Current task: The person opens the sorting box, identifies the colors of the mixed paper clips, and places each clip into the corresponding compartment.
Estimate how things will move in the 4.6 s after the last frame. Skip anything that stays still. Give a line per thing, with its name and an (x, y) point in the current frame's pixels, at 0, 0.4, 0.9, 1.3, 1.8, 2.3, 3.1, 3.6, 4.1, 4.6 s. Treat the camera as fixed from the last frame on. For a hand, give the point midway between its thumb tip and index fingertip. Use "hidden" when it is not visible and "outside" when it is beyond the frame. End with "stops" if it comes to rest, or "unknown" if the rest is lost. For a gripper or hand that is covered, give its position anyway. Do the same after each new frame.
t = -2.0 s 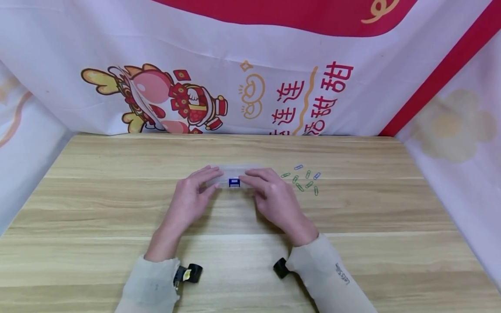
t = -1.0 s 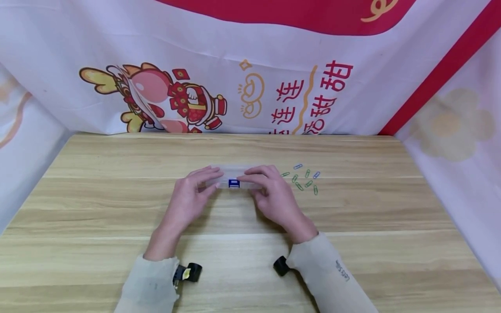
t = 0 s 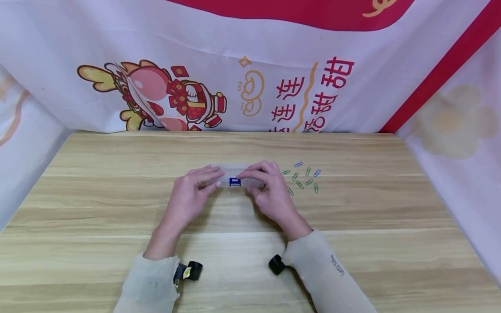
right hand: (239, 182) (247, 194) (246, 179) (246, 179) (247, 179) (247, 182) (249, 182) (252, 182) (253, 180) (261, 160)

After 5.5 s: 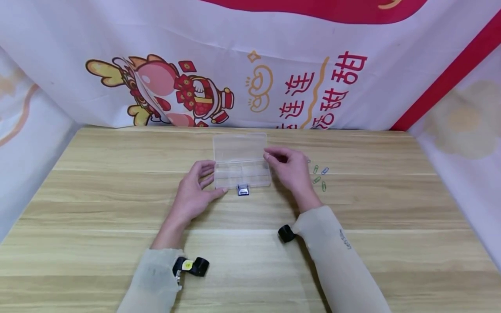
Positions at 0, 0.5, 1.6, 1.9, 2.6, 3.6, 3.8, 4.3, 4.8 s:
green paper clip: (323, 186) (323, 186) (323, 186) (323, 186) (324, 184) (321, 183) (321, 183) (324, 175) (325, 174)
right hand: (262, 152) (263, 155) (330, 172) (331, 174) (323, 184) (323, 183) (323, 183) (326, 176) (326, 175)

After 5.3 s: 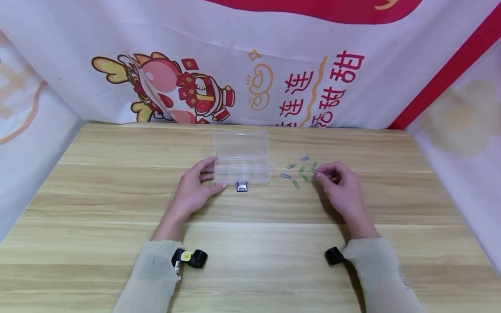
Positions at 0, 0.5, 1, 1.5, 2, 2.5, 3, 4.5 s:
green paper clip: (312, 170) (266, 172) (265, 169) (264, 169) (260, 177) stops
right hand: (312, 171) (268, 172) (265, 171) (264, 169) (264, 170) (301, 170) (316, 175) (304, 179)

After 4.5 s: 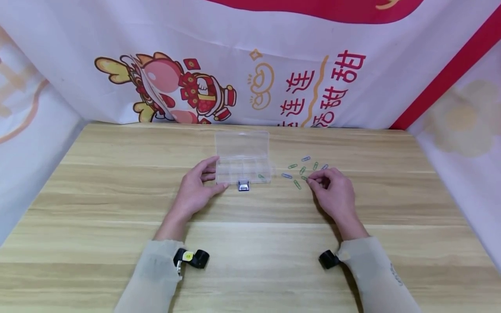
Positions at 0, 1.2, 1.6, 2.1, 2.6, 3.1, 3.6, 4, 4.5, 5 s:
green paper clip: (305, 178) (305, 179) (304, 178) (311, 173) (314, 169) (296, 169) (266, 172) stops
right hand: (306, 179) (306, 180) (306, 181) (310, 173) (313, 169) (295, 168) (267, 169) stops

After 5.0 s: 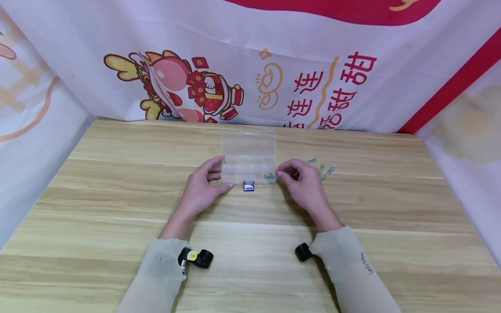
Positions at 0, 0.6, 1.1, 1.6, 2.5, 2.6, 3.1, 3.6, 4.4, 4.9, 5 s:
green paper clip: (303, 186) (303, 186) (303, 186) (302, 185) (301, 187) (301, 187) (302, 186) (306, 183) (309, 173) (283, 172) (278, 171)
right hand: (274, 171) (304, 173) (315, 174) (300, 184) (302, 187) (302, 187) (302, 185) (304, 181) (306, 172) (283, 173) (279, 172)

